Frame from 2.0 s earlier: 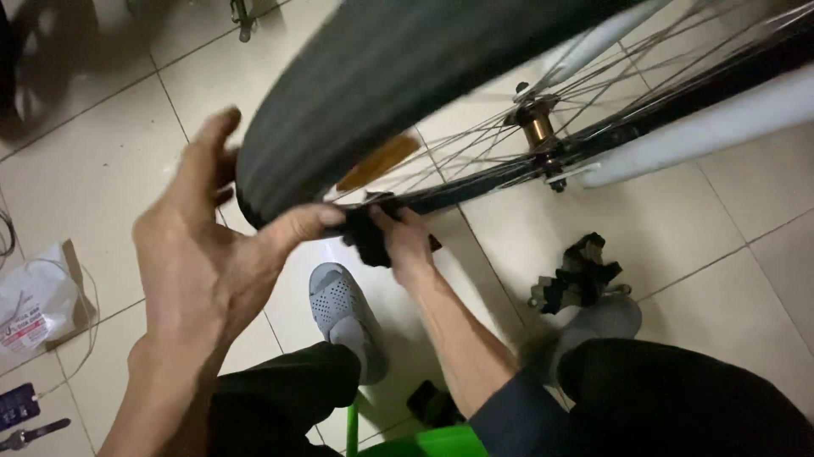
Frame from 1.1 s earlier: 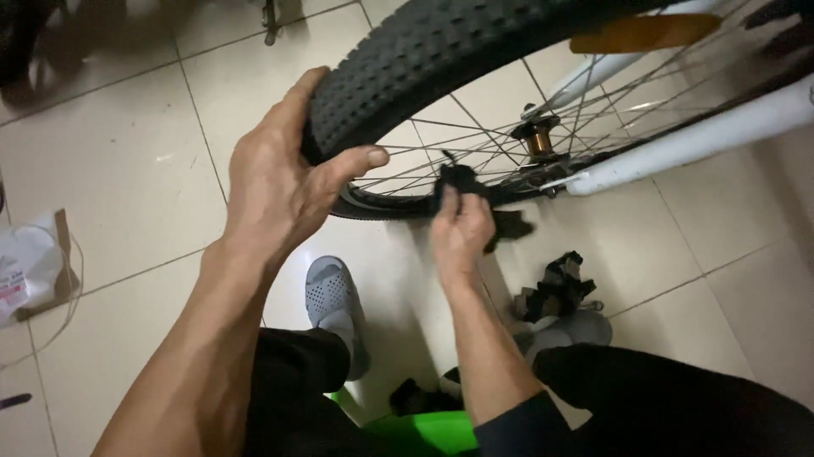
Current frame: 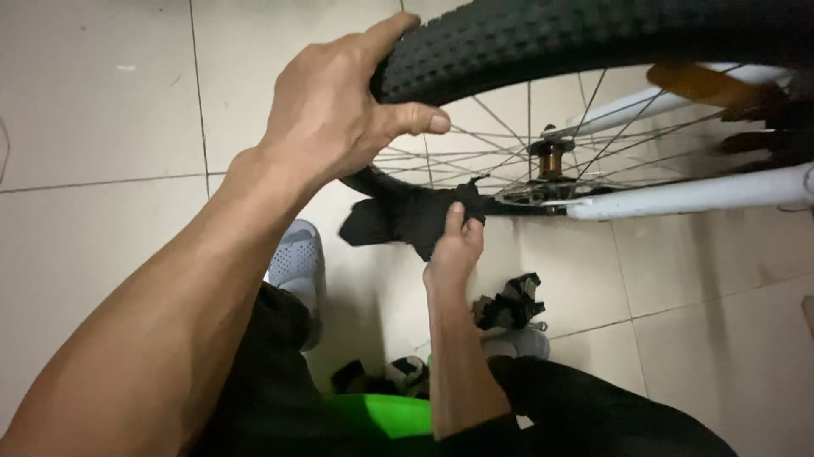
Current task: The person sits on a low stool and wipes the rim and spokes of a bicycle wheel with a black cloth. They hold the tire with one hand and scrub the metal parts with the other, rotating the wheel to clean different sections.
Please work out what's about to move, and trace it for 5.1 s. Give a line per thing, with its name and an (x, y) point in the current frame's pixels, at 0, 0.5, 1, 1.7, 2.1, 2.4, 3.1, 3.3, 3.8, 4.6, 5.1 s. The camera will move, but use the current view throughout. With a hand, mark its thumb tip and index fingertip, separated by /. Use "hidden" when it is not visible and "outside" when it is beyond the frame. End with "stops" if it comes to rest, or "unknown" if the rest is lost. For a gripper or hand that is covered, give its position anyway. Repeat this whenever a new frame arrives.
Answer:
black cloth: (417, 216) (386, 196) (369, 196) (422, 195) (390, 188) (407, 162) (435, 151) (391, 155) (445, 179) (479, 182) (466, 172)
bicycle wheel with knobby black tire: (549, 159) (553, 151) (561, 150) (561, 155) (564, 158) (593, 146) (585, 155) (581, 151) (582, 152) (579, 153) (570, 150)
left hand: (447, 122)/(416, 20) (448, 121)/(416, 20) (450, 123)/(417, 17) (396, 146)/(369, 80) (378, 154)/(345, 110) (486, 91)/outside (428, 103)/(379, 34) (430, 103)/(379, 39) (418, 106)/(375, 37) (410, 111)/(368, 41) (417, 115)/(379, 44)
right hand: (461, 208)/(463, 239) (410, 162)/(403, 163) (384, 166)/(385, 161) (471, 172)/(461, 165) (406, 161)/(409, 159) (438, 131)/(423, 122) (403, 155)/(403, 165) (414, 150)/(415, 162) (501, 145)/(468, 161) (507, 154)/(531, 173) (493, 162)/(501, 173)

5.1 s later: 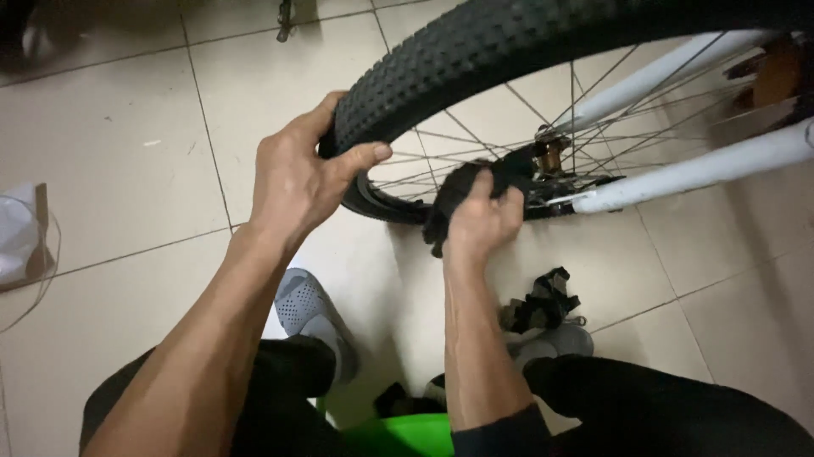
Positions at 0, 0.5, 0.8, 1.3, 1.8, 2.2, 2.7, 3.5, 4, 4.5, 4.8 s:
black cloth: (463, 188) (418, 189) (407, 177) (423, 181) (441, 209) (437, 213) (410, 215) (414, 185) (411, 182) (435, 225) (417, 224)
bicycle wheel with knobby black tire: (549, 155) (543, 158) (541, 157) (535, 158) (533, 160) (530, 159) (519, 153) (515, 161) (516, 164) (515, 158) (514, 154)
left hand: (397, 151)/(352, 94) (384, 145)/(360, 121) (385, 146)/(366, 119) (386, 147)/(360, 126) (385, 150)/(362, 127) (384, 149)/(359, 121) (386, 146)/(359, 119) (385, 150)/(354, 118) (385, 152)/(356, 113) (388, 149)/(352, 133) (391, 152)/(351, 132)
right hand: (487, 174)/(498, 182) (426, 195)/(432, 195) (399, 202)/(392, 197) (419, 209)/(409, 197) (460, 217)/(463, 222) (462, 197)/(467, 193) (421, 199)/(427, 201) (389, 207)/(387, 185) (412, 205)/(410, 196) (461, 230)/(467, 248) (432, 215)/(436, 224)

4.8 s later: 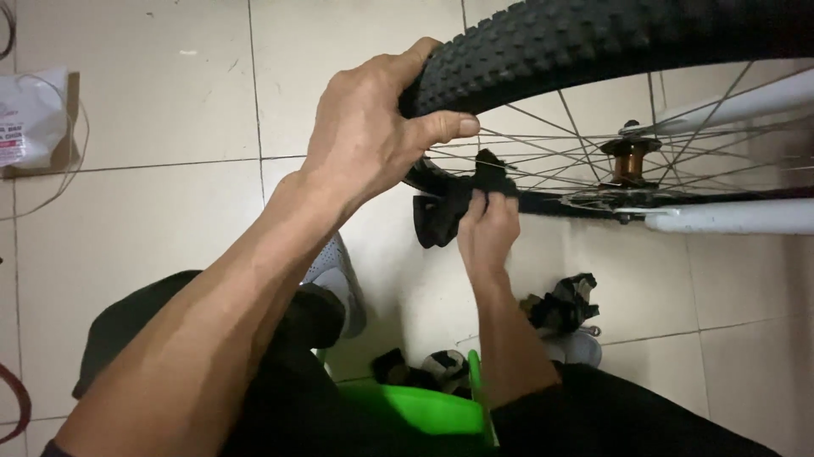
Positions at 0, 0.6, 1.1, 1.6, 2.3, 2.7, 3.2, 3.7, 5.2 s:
black cloth: (459, 201) (472, 202) (458, 210) (440, 201) (487, 180) (577, 213) (496, 142) (492, 143) (422, 194)
bicycle wheel with knobby black tire: (628, 160) (612, 162) (632, 161) (632, 162) (689, 192) (672, 195) (668, 196) (661, 190) (669, 184)
left hand: (478, 125)/(435, 91) (474, 128)/(445, 77) (419, 183)/(390, 128) (419, 174)/(384, 132) (557, 123)/(524, 17) (552, 107)/(484, 13) (555, 116)/(497, 50) (553, 116)/(497, 44) (549, 124)/(494, 54)
right hand: (478, 195)/(479, 205) (510, 198)/(510, 202) (485, 195)/(489, 190) (446, 178)/(454, 176) (522, 163)/(515, 141) (571, 217)/(562, 233) (472, 145)/(470, 160) (458, 145)/(463, 169) (447, 157)/(441, 147)

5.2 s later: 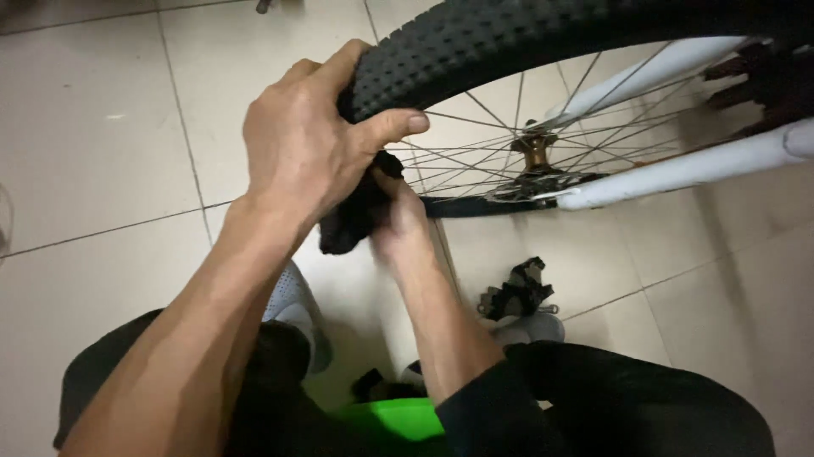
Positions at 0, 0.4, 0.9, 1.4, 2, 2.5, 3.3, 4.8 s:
black cloth: (359, 207) (386, 205) (410, 255) (421, 237) (414, 207) (468, 200) (437, 204) (436, 211)
bicycle wheel with knobby black tire: (534, 150) (534, 152) (539, 155) (536, 162) (547, 163) (551, 162) (532, 169) (544, 147)
left hand: (427, 117)/(373, 69) (428, 117)/(370, 81) (366, 178)/(331, 94) (354, 197)/(322, 158) (480, 142)/(395, 26) (436, 152)/(380, 97) (436, 159)/(377, 107) (433, 162)/(381, 95)
right hand: (373, 169)/(368, 161) (409, 171)/(409, 190) (449, 243)/(464, 241) (455, 220)/(462, 211) (449, 183)/(436, 179) (480, 209)/(482, 185) (471, 219)/(467, 227) (455, 202)/(468, 228)

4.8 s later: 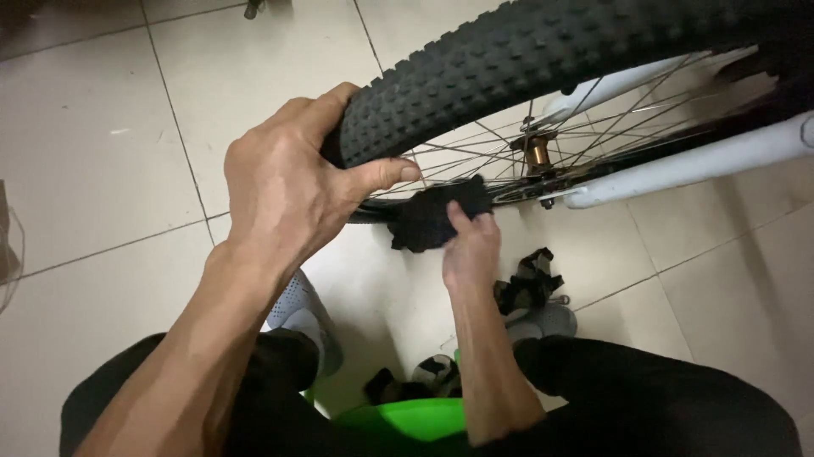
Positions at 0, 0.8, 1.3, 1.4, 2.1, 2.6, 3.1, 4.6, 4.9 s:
black cloth: (435, 213) (470, 217) (441, 260) (469, 249) (501, 185) (466, 183) (447, 196) (432, 197) (416, 244)
bicycle wheel with knobby black tire: (535, 151) (518, 168) (510, 169) (508, 174) (504, 170) (505, 170) (488, 166) (544, 157) (539, 157)
left hand: (421, 174)/(364, 106) (425, 164)/(361, 121) (426, 164)/(366, 106) (427, 166)/(366, 101) (426, 159)/(362, 117) (421, 163)/(365, 110) (423, 164)/(363, 101) (411, 162)/(357, 87) (419, 166)/(364, 98)
right hand: (454, 202)/(469, 229) (451, 262)/(439, 260) (486, 254)/(487, 255) (518, 242)/(502, 203) (490, 213)/(503, 226) (480, 187)/(481, 190) (468, 200)/(463, 188) (448, 203)/(455, 209) (467, 211)/(460, 232)

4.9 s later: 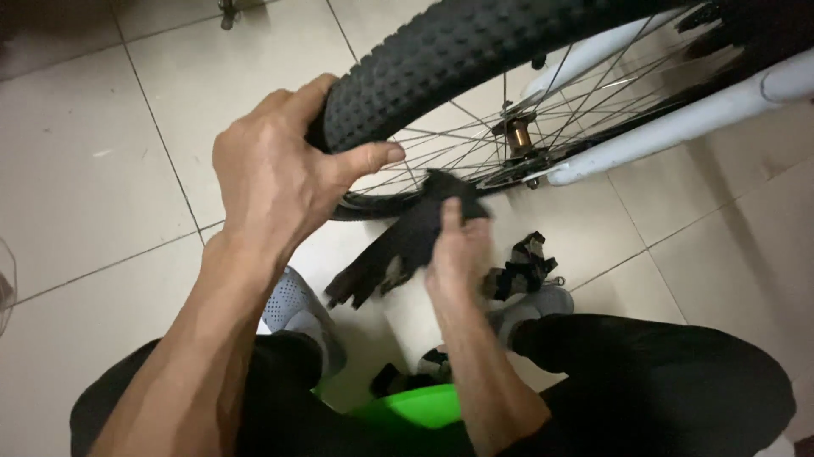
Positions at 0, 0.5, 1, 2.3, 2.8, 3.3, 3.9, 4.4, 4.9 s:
black cloth: (410, 237) (443, 179) (373, 257) (412, 278) (440, 200) (428, 205) (428, 205) (421, 217) (433, 211)
bicycle wheel with knobby black tire: (516, 135) (512, 139) (505, 142) (500, 132) (518, 146) (518, 136) (525, 137) stops
left hand: (403, 154)/(345, 93) (400, 151)/(345, 103) (403, 154)/(344, 109) (401, 167)/(338, 101) (416, 196)/(353, 138) (416, 199)/(355, 137) (416, 202)/(360, 138) (414, 203)/(359, 133) (413, 196)/(358, 134)
right hand: (456, 200)/(451, 221) (421, 208)/(420, 215) (415, 238)/(411, 222) (454, 287)/(451, 285) (455, 197)/(470, 182) (453, 173)/(484, 177) (452, 170)/(488, 183) (451, 164)/(481, 187) (433, 195)/(462, 188)

